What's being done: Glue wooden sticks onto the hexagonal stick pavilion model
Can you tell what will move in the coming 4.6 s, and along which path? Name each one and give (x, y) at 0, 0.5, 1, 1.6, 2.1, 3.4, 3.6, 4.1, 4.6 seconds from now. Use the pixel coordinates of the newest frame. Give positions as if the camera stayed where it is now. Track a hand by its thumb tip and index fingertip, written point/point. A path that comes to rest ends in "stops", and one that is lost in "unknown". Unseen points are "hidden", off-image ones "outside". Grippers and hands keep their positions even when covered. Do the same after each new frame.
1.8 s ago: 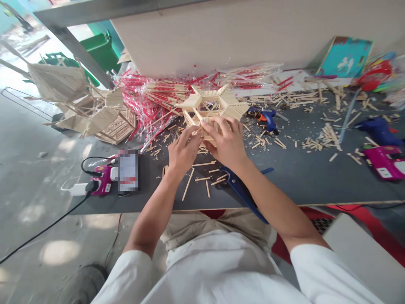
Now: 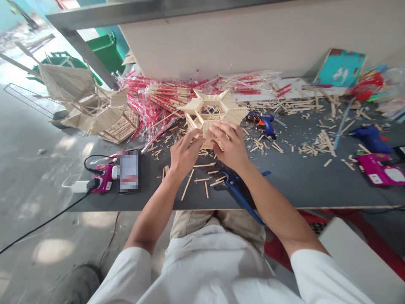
right hand: (214, 141)/(208, 128) (214, 142)/(209, 129) (216, 140)/(217, 125) (217, 140)/(216, 125) (210, 142)/(206, 127) (209, 149)/(206, 134) (209, 149)/(204, 135) (208, 149)/(205, 134) (214, 145)/(216, 122)

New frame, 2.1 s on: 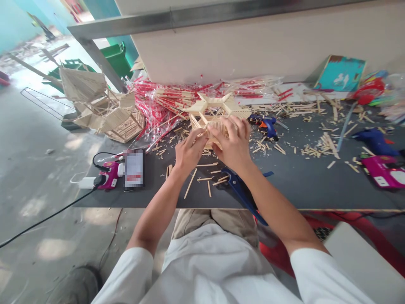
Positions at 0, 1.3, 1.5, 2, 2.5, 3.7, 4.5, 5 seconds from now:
left hand: (206, 140)/(208, 137) (207, 141)/(208, 136) (206, 141)/(208, 135) (205, 141)/(208, 135) (204, 141)/(207, 135) (203, 140)/(207, 136) (208, 142)/(201, 124) (220, 163)/(214, 162)
right hand: (213, 142)/(210, 127) (212, 148)/(210, 134) (212, 148)/(207, 134) (211, 148)/(208, 134) (217, 144)/(219, 122) (221, 140)/(223, 123) (224, 137)/(223, 122) (227, 135)/(224, 121)

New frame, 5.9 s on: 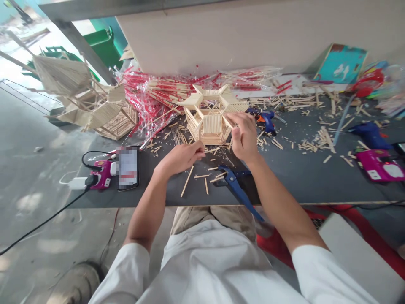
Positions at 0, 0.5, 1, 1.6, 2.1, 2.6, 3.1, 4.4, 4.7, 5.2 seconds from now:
thin wooden stick: (204, 152) (196, 154) (200, 152) (201, 151) (203, 150) (200, 128) (201, 128) hidden (203, 124) (202, 123)
left hand: (203, 153)/(204, 154) (205, 142)/(203, 143) (209, 138)/(205, 141) (208, 133)/(202, 139) (208, 134)/(204, 139) (200, 136)/(201, 143) (205, 137)/(205, 141) unknown
right hand: (234, 130)/(226, 116) (234, 128)/(229, 115) (231, 128)/(227, 117) (227, 129)/(226, 118) (225, 130)/(225, 117) (223, 130)/(227, 120) (225, 130)/(227, 122) (229, 132)/(224, 120) stops

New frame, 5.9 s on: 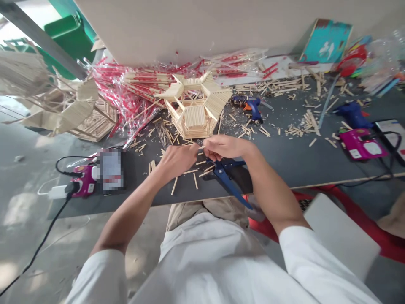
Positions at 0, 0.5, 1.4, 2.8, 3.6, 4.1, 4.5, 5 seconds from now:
blue cutting pliers: (225, 174) (225, 174) (225, 174) (227, 177) (213, 157) stops
thin wooden stick: (201, 148) (193, 145) (193, 145) (199, 145) stops
left hand: (192, 154)/(192, 153) (190, 150)/(191, 150) (190, 150)/(192, 149) (195, 150)/(196, 148) (195, 151)/(197, 148) (194, 152)/(195, 150) (192, 155)/(198, 144) (191, 155)/(197, 147)
right hand: (201, 146)/(210, 156) (192, 143)/(199, 153) (191, 143)/(199, 152) (239, 189)/(235, 169) (214, 167)/(209, 158) (212, 169)/(207, 156) (217, 171)/(209, 158) (216, 173)/(207, 160)

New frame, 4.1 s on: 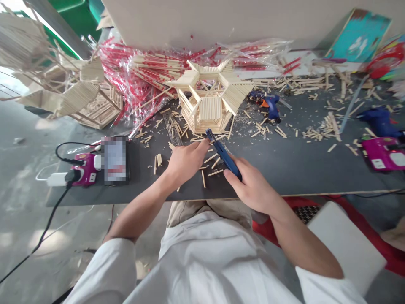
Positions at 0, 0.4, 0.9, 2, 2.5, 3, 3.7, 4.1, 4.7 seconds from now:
blue cutting pliers: (226, 157) (230, 156) (228, 158) (223, 153) (221, 154) (220, 154) (239, 162) (235, 163) (235, 163)
left hand: (206, 149)/(206, 146) (203, 152)/(210, 140) (202, 151)/(208, 143) (206, 149)/(207, 143) (204, 148)/(205, 143) (205, 150)/(205, 148) (203, 153)/(202, 150) (205, 152)/(205, 150) (219, 152)/(216, 138)
right hand: (226, 169)/(220, 154) (231, 171)/(222, 156) (230, 173)/(220, 158) (229, 164)/(232, 179) (226, 164)/(229, 175) (227, 165)/(230, 174) (238, 171)/(254, 153) (253, 136)/(251, 134) (224, 142)/(227, 142)

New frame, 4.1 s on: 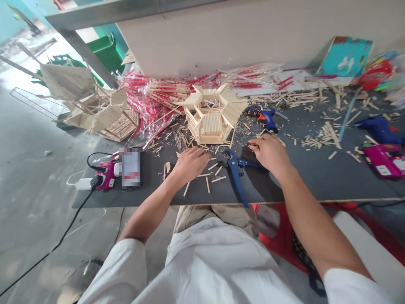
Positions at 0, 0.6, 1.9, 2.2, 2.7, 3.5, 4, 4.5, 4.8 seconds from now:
blue glue gun with orange trigger: (268, 117) (268, 117) (268, 116) (276, 104) (284, 84) (225, 96) stops
left hand: (210, 160)/(210, 158) (221, 159)/(218, 147) (205, 145)/(202, 135) (205, 145)/(202, 135) (208, 146)/(206, 136) stops
right hand: (254, 146)/(252, 144) (224, 150)/(229, 150) (265, 122)/(267, 118) (266, 116)/(271, 115) (261, 96)/(269, 93) (229, 110)/(226, 103) stops

